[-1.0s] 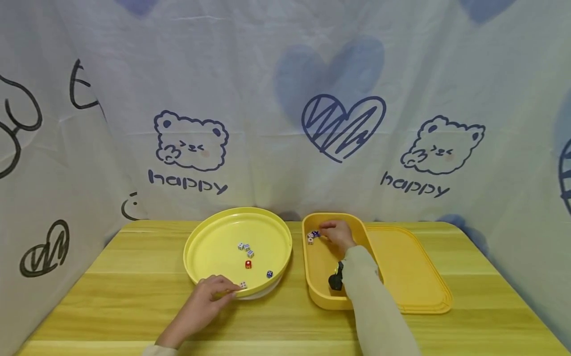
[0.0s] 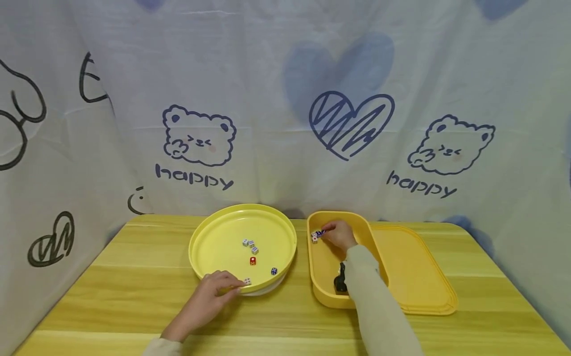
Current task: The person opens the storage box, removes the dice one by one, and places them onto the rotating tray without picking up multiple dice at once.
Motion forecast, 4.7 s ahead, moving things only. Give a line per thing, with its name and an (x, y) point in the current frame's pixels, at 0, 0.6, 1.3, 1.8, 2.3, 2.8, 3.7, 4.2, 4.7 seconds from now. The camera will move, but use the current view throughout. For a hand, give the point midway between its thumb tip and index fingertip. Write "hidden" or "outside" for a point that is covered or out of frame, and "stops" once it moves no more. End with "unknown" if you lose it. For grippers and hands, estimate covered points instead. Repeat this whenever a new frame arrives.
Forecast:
blue die: (322, 231) (324, 221) (322, 208) (319, 203) (312, 213) (296, 236) (272, 261) (269, 263) (267, 266)
right hand: (318, 231) (318, 221) (318, 207) (316, 202) (307, 212) (292, 234) (270, 257) (267, 260) (266, 262)

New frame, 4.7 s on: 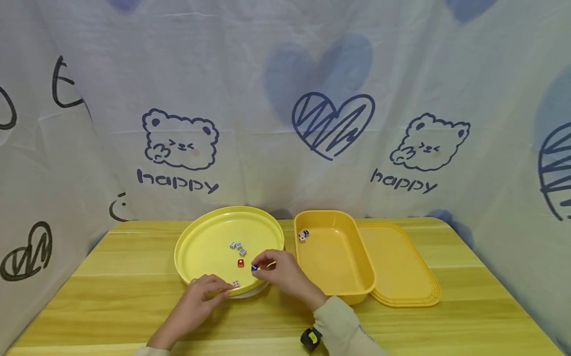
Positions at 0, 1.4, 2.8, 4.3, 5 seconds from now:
blue die: (254, 268) (240, 268) stops
right hand: (253, 264) (255, 258) (296, 210) (299, 238) (300, 237)

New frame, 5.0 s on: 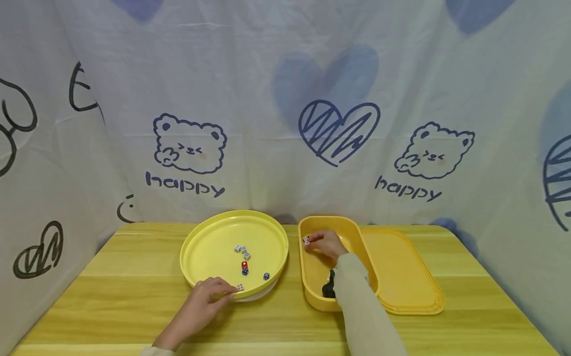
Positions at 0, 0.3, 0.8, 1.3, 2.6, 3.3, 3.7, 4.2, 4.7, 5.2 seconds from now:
white die: (306, 240) (306, 239) (308, 224) (307, 216) (286, 241) (263, 260) (259, 267) (259, 268) (250, 269) (250, 269)
right hand: (304, 242) (304, 237) (305, 222) (303, 216) (282, 239) (261, 257) (257, 264) stops

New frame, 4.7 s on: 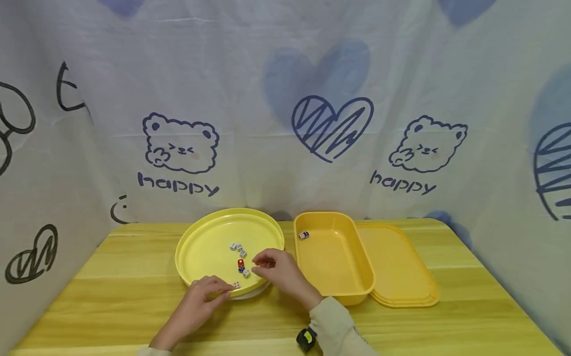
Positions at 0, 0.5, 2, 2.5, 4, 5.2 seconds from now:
blue die: (306, 234) (306, 234) (306, 234) (306, 234) (306, 235) (311, 224)
right hand: (253, 261) (254, 261) (289, 203) (298, 204) (302, 233) (307, 222)

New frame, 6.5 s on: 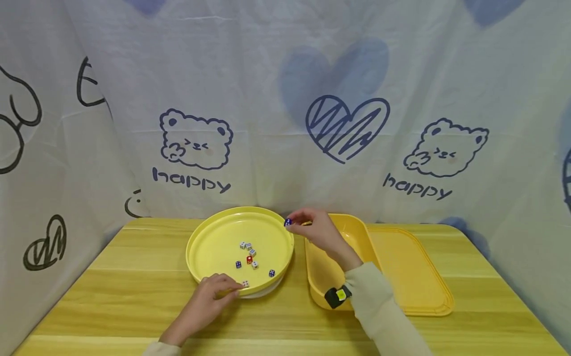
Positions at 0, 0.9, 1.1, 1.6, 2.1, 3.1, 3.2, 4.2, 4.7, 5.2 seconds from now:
blue die: (288, 222) (256, 260) (256, 261) (256, 262) (252, 279) stops
right hand: (286, 222) (255, 258) (255, 259) (255, 259) (256, 257) (272, 215) (276, 209) (309, 217) (309, 233) (309, 236)

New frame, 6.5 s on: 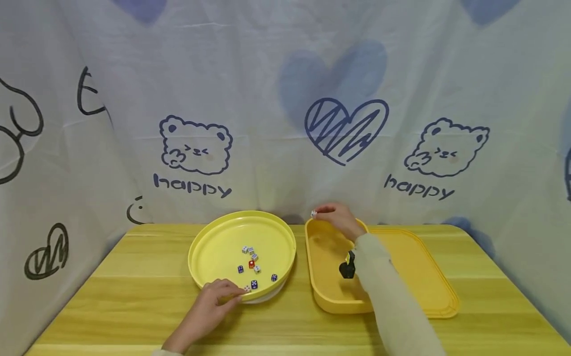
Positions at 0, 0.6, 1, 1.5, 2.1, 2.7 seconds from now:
white die: (314, 213) (307, 202) (293, 215) (275, 239) (267, 253) (268, 255)
right hand: (310, 213) (303, 202) (291, 215) (274, 237) (266, 250) (267, 252)

